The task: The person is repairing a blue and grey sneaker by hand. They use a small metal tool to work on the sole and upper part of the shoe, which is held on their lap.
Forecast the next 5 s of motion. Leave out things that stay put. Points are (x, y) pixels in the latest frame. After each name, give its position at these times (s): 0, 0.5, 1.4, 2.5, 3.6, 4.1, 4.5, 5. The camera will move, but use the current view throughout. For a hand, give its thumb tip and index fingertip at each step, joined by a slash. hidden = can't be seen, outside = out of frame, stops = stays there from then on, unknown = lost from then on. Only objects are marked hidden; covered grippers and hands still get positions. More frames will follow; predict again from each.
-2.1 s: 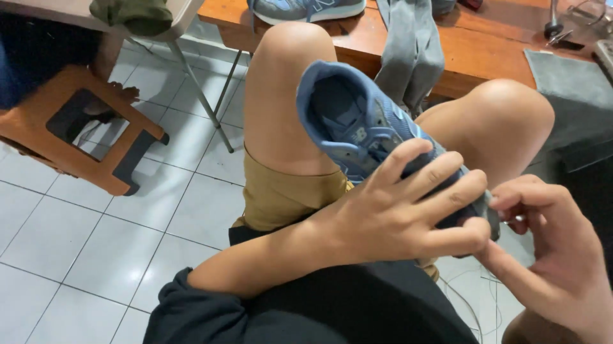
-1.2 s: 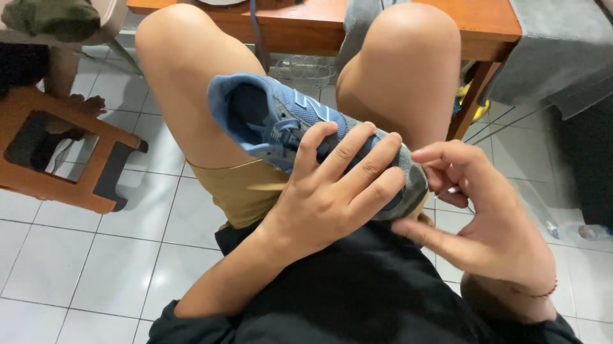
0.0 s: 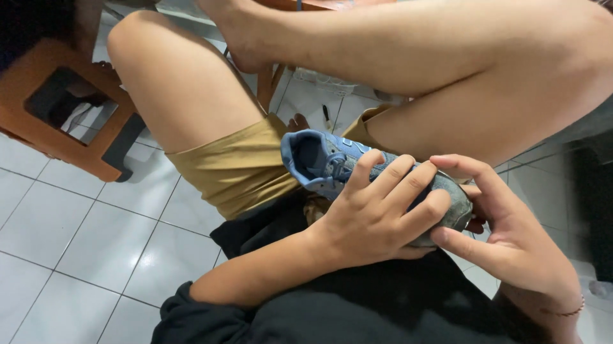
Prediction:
blue and grey sneaker: (374, 180) (376, 184) (365, 190) (323, 201) (287, 188) (345, 183) (381, 183) (367, 182)
small metal tool: (476, 220) (471, 219) (462, 217) (425, 222) (468, 187) (476, 204) (492, 206) (469, 205)
left hand: (441, 226)/(436, 195) (451, 230)/(431, 188) (404, 241)/(426, 175) (398, 258)/(380, 178) (349, 236)/(348, 167) (401, 245)/(417, 182) (428, 244)/(445, 188) (411, 242)/(428, 184)
right hand: (433, 231)/(432, 163) (430, 221)/(434, 164) (430, 228)/(426, 178) (432, 222)/(433, 219) (443, 181)/(447, 172) (454, 210)/(458, 208) (471, 216)/(472, 205) (456, 213)/(451, 200)

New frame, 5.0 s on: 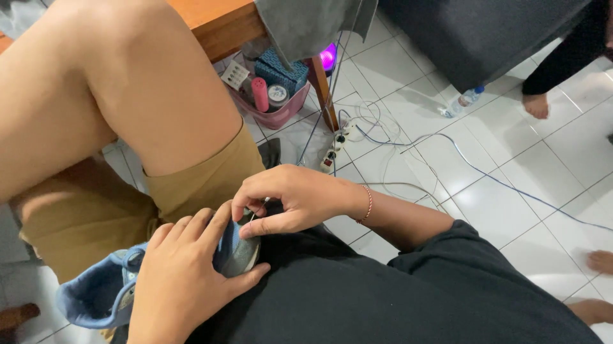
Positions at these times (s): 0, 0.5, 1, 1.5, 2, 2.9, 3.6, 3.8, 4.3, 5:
blue and grey sneaker: (163, 269) (147, 270) (143, 272) (146, 274) (150, 268) (140, 249) stops
small metal tool: (255, 212) (244, 210) (234, 208) (244, 219) (235, 217) (236, 210) (236, 212) (236, 208) (229, 215) (233, 217)
left hand: (263, 263)/(229, 206) (257, 259)/(213, 199) (252, 258)/(199, 204) (252, 256)/(179, 192) (251, 255)/(183, 193) (243, 245)/(185, 192) (244, 251)/(189, 199) (245, 252)/(190, 199) (251, 254)/(183, 193) (246, 250)/(186, 196)
right hand: (245, 234)/(239, 220) (228, 226)/(221, 213) (225, 235)/(217, 210) (218, 238)/(205, 225) (219, 233)/(199, 215) (220, 231)/(202, 205) (220, 232)/(200, 205) (223, 232)/(200, 206) (217, 238)/(194, 213) (220, 238)/(194, 210)

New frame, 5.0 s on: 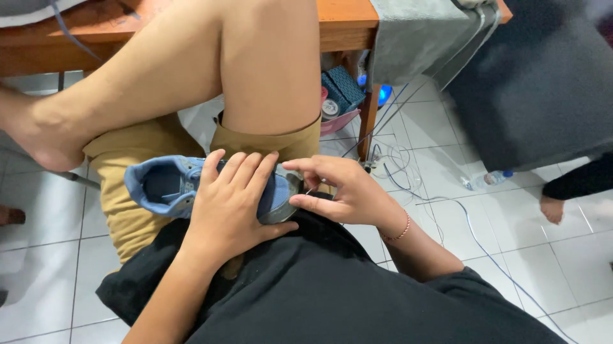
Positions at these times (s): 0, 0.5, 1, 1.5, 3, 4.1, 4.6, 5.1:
blue and grey sneaker: (214, 188) (217, 188) (295, 188) (362, 179) (270, 173) (181, 239) (182, 236) (195, 226)
small metal tool: (312, 188) (308, 189) (412, 176) (488, 175) (409, 164) (297, 193) (283, 209) (344, 186)
left hand: (296, 225)/(273, 156) (298, 221)/(277, 158) (369, 226)/(358, 161) (434, 230)/(426, 157) (351, 208)/(337, 130) (283, 235)/(220, 177) (281, 231)/(224, 180) (299, 220)/(247, 163)
right hand: (293, 202)/(283, 169) (302, 204)/(287, 166) (386, 204)/(381, 179) (454, 201)/(452, 180) (383, 206)/(375, 159) (299, 185)/(291, 192) (288, 200)/(282, 200) (342, 187)/(351, 193)

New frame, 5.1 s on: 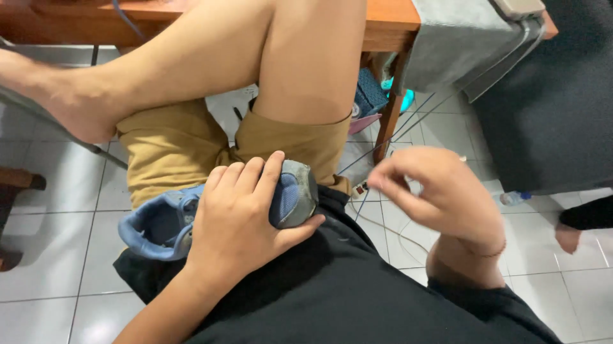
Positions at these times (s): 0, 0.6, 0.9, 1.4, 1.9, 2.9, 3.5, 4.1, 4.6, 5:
blue and grey sneaker: (220, 210) (251, 178) (236, 183) (211, 193) (203, 208) (206, 209) (202, 225) (201, 232) (198, 229) (192, 227)
small metal tool: (374, 186) (368, 195) (362, 187) (340, 179) (318, 184) (314, 190) (322, 222) (344, 220) (318, 206) (296, 206)
left hand: (322, 216)/(278, 153) (341, 197)/(306, 136) (323, 201)/(290, 142) (304, 223)/(261, 153) (298, 223)/(256, 157) (291, 228)/(256, 166) (277, 246)/(249, 187) (292, 257)/(262, 188) (290, 251)/(258, 182) (288, 247)/(255, 180)
right hand: (373, 187)/(379, 194) (367, 198)/(374, 203) (357, 177)/(364, 189) (352, 179)/(343, 177) (327, 178)/(322, 180) (286, 217)/(282, 177) (286, 238)/(285, 212) (315, 232)/(325, 217) (320, 201)/(314, 199) (303, 201)/(297, 202)

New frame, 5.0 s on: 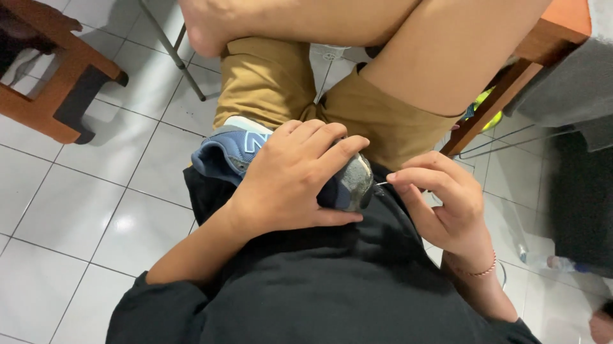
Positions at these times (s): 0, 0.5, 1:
small metal tool: (391, 183) (385, 194) (383, 192)

